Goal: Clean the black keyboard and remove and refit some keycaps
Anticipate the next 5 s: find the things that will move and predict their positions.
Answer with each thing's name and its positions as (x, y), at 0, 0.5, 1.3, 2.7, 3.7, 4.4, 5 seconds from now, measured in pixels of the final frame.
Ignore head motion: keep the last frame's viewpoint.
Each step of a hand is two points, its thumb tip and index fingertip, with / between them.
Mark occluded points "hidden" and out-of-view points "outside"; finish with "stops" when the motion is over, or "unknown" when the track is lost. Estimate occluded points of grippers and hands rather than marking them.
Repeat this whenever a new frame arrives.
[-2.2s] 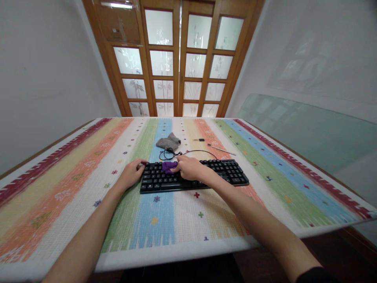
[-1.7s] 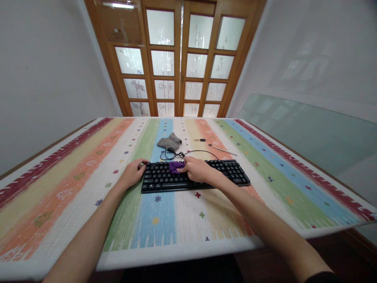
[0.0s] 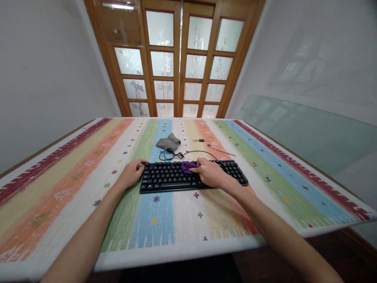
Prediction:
purple cleaning cloth: (188, 167) (190, 166) (195, 166) (206, 160) (208, 165) (214, 163) (222, 160)
right hand: (197, 172)/(188, 171) (200, 171)/(191, 170) (204, 172)/(194, 171) (212, 165)/(205, 163) (213, 169)/(211, 171) (220, 168)/(216, 169) (225, 164)/(222, 165)

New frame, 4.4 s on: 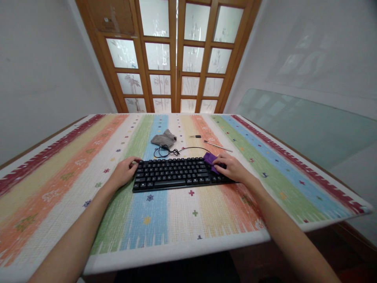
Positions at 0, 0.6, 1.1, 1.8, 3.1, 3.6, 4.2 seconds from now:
purple cleaning cloth: (210, 160) (218, 156) (219, 160) (220, 160) (229, 160) (231, 158) (232, 158)
right hand: (216, 164)/(212, 165) (221, 160)/(218, 161) (224, 161)/(222, 163) (227, 162)/(225, 165) (235, 165)/(232, 167) (237, 164)/(235, 165) (237, 163)/(237, 165)

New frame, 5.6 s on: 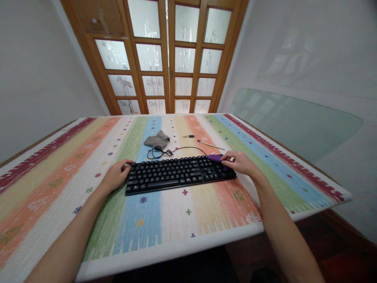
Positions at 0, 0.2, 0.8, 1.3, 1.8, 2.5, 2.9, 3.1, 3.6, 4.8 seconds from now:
purple cleaning cloth: (216, 158) (215, 159) (213, 159) (212, 162) (189, 165) (197, 162) (184, 168) (186, 168) (181, 166) (177, 170)
right hand: (224, 162)/(222, 163) (222, 165)/(221, 168) (220, 164)/(218, 165) (218, 167)/(218, 169) (200, 174)/(187, 174) (203, 167)/(198, 163) (193, 174)/(184, 173) (195, 173)/(188, 173) (188, 170)/(180, 168) (185, 173)/(178, 172)

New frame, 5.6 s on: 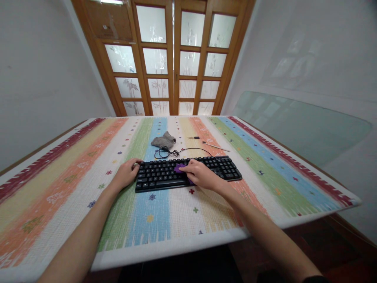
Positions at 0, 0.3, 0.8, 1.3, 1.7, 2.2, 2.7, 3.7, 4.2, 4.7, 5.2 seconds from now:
purple cleaning cloth: (179, 169) (176, 168) (175, 168) (171, 171) (165, 169) (164, 169) (162, 172) (152, 168) (149, 175) (148, 171) (140, 173)
right hand: (187, 173)/(177, 172) (182, 174)/(174, 175) (180, 174)/(172, 174) (174, 181)/(173, 185) (168, 175)/(166, 179) (168, 174)/(164, 177) (165, 179)/(164, 184) (156, 176)/(155, 180) (154, 177)/(151, 177) (148, 181)/(146, 181) (143, 179)/(140, 178)

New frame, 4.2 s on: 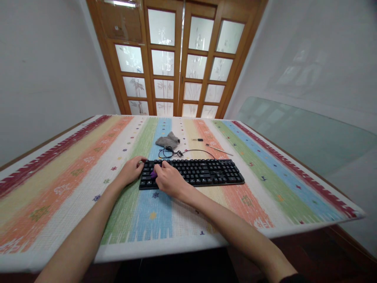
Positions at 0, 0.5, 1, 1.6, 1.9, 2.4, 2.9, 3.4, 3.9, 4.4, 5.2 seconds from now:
purple cleaning cloth: (154, 174) (153, 170) (145, 171) (148, 169) (147, 174) (156, 169) (156, 175) (159, 177) (165, 175) (173, 175) (184, 175)
right hand: (158, 175)/(155, 175) (152, 179)/(150, 179) (148, 176)/(144, 176) (153, 173)/(148, 171) (149, 182)/(147, 182) (163, 174)/(154, 170) (163, 183)/(155, 183) (166, 181)/(160, 181) (173, 179)/(166, 179) (181, 176)/(172, 177) (194, 178)/(183, 176)

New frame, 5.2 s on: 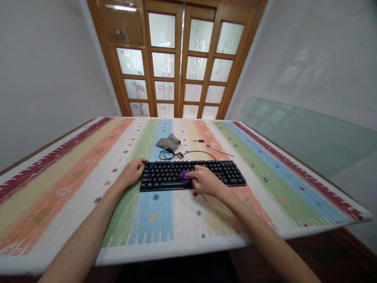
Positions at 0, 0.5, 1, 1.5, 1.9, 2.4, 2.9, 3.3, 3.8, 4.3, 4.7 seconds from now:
purple cleaning cloth: (185, 177) (192, 177) (198, 180) (203, 178) (207, 179) (213, 179) (221, 181) (223, 179) (230, 171) (230, 177) (233, 177)
right hand: (195, 179)/(184, 178) (201, 179)/(191, 177) (206, 179)/(198, 179) (211, 178)/(202, 177) (214, 179)/(206, 177) (220, 178)/(213, 177) (229, 180)/(220, 178) (230, 177)/(220, 172) (236, 175)/(225, 170) (237, 181)/(227, 175) (241, 183)/(230, 177)

